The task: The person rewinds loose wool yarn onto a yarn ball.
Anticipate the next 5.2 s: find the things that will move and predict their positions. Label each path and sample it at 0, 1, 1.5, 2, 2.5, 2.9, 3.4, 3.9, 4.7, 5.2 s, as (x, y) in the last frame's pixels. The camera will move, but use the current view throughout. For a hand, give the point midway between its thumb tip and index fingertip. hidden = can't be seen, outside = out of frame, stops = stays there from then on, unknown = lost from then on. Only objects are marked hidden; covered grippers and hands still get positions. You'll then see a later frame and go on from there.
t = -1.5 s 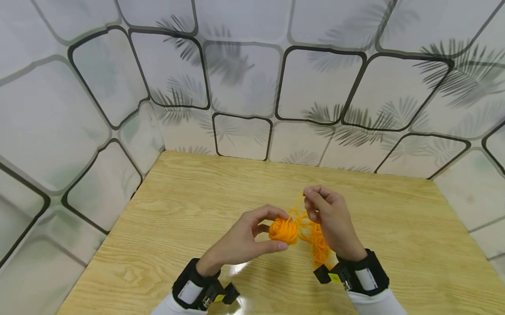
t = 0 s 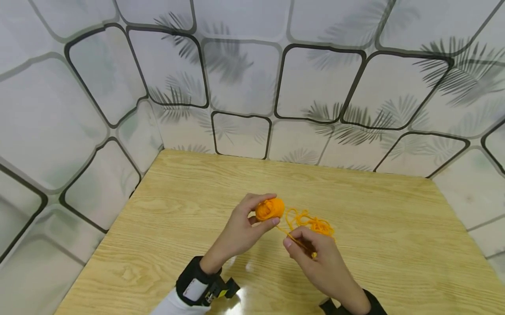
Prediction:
orange yarn ball: (270, 209) (284, 233) (284, 224) (272, 206) (266, 203) (275, 215) (283, 236) (286, 230) (267, 202) (268, 206)
loose orange yarn: (312, 227) (317, 245) (310, 255) (321, 230) (318, 226) (297, 233) (310, 236) (307, 240) (310, 230) (307, 224)
left hand: (277, 208) (289, 232) (286, 221) (272, 203) (269, 201) (280, 214) (290, 236) (286, 229) (266, 201) (273, 203)
right hand: (287, 242) (305, 205) (289, 211) (276, 228) (278, 232) (294, 219) (312, 199) (307, 192) (274, 245) (283, 245)

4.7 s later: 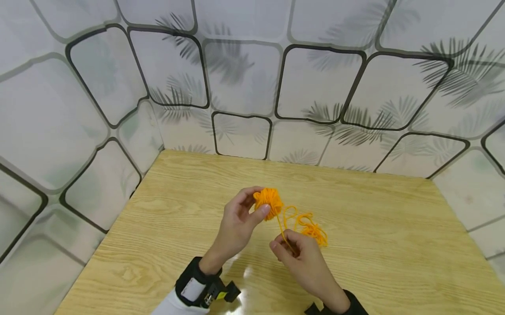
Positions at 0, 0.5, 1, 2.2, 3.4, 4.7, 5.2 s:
orange yarn ball: (268, 202) (268, 206) (279, 223) (277, 213) (267, 207) (281, 241) (278, 218)
loose orange yarn: (311, 230) (308, 225) (305, 245) (302, 249) (297, 222) (313, 235) (293, 245)
left hand: (267, 201) (273, 203) (284, 221) (275, 211) (272, 203) (283, 240) (275, 217)
right hand: (274, 245) (284, 245) (303, 216) (288, 210) (277, 235) (300, 201) (285, 212)

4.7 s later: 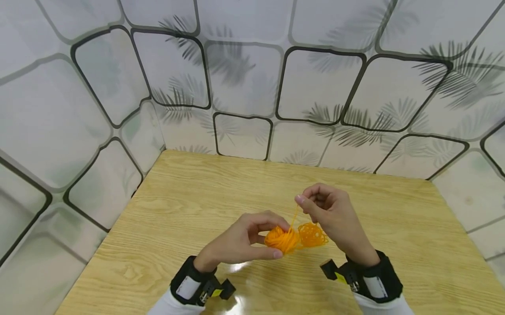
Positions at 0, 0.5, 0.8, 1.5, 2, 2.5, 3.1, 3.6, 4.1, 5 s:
orange yarn ball: (282, 240) (278, 217) (274, 210) (266, 196) (269, 199) (279, 211) (286, 218) (272, 202) (277, 219) (284, 226)
loose orange yarn: (312, 234) (293, 245) (290, 248) (288, 273) (295, 267) (295, 261) (294, 262) (295, 265) stops
left hand: (284, 239) (276, 216) (273, 209) (270, 195) (274, 197) (284, 212) (286, 212) (275, 200) (283, 220) (285, 225)
right hand: (300, 200) (286, 212) (281, 219) (282, 234) (290, 223) (294, 206) (293, 207) (281, 224) (289, 225) (297, 209)

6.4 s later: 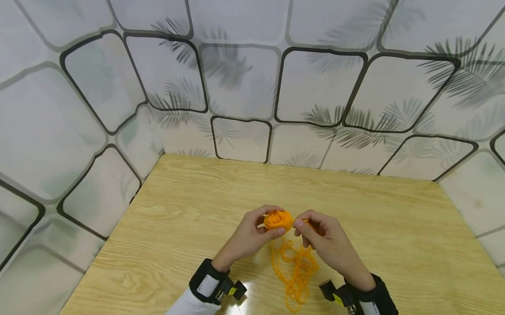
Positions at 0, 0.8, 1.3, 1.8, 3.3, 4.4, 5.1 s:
orange yarn ball: (279, 221) (286, 264) (286, 240) (275, 211) (279, 252) (256, 214) (238, 185)
left hand: (284, 221) (291, 263) (284, 234) (275, 209) (287, 256) (254, 208) (236, 183)
right hand: (295, 224) (320, 208) (300, 214) (280, 233) (328, 208) (312, 211) (280, 239)

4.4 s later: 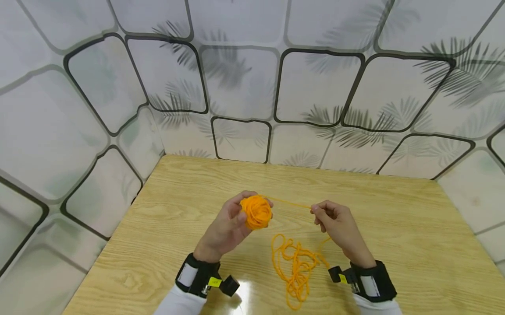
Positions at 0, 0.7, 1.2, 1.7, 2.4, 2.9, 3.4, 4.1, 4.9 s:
orange yarn ball: (256, 212) (238, 184) (269, 207) (293, 244) (273, 207) (271, 209) (285, 237) (271, 208) (264, 208)
left hand: (254, 206) (237, 183) (271, 204) (295, 241) (269, 204) (272, 207) (286, 233) (267, 205) (266, 206)
right hand: (312, 210) (280, 237) (282, 240) (309, 213) (282, 225) (277, 243) (305, 217) (280, 223) (278, 228)

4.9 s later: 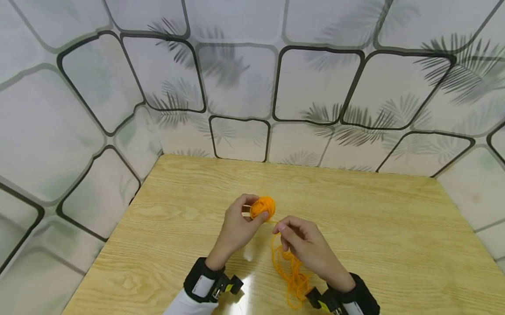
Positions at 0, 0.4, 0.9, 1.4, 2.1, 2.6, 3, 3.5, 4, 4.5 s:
orange yarn ball: (263, 208) (282, 248) (276, 218) (258, 195) (264, 205) (286, 246) (285, 240) (258, 195) (256, 198) (274, 218)
loose orange yarn: (294, 276) (297, 276) (294, 270) (294, 274) (294, 270) (300, 275) (300, 272) (294, 273) (293, 276) (295, 264)
left hand: (265, 206) (281, 239) (270, 214) (252, 192) (266, 202) (287, 240) (282, 233) (254, 193) (256, 195) (276, 215)
right hand: (277, 229) (288, 222) (286, 220) (274, 229) (285, 229) (303, 217) (298, 216) (276, 230) (274, 238) (292, 225)

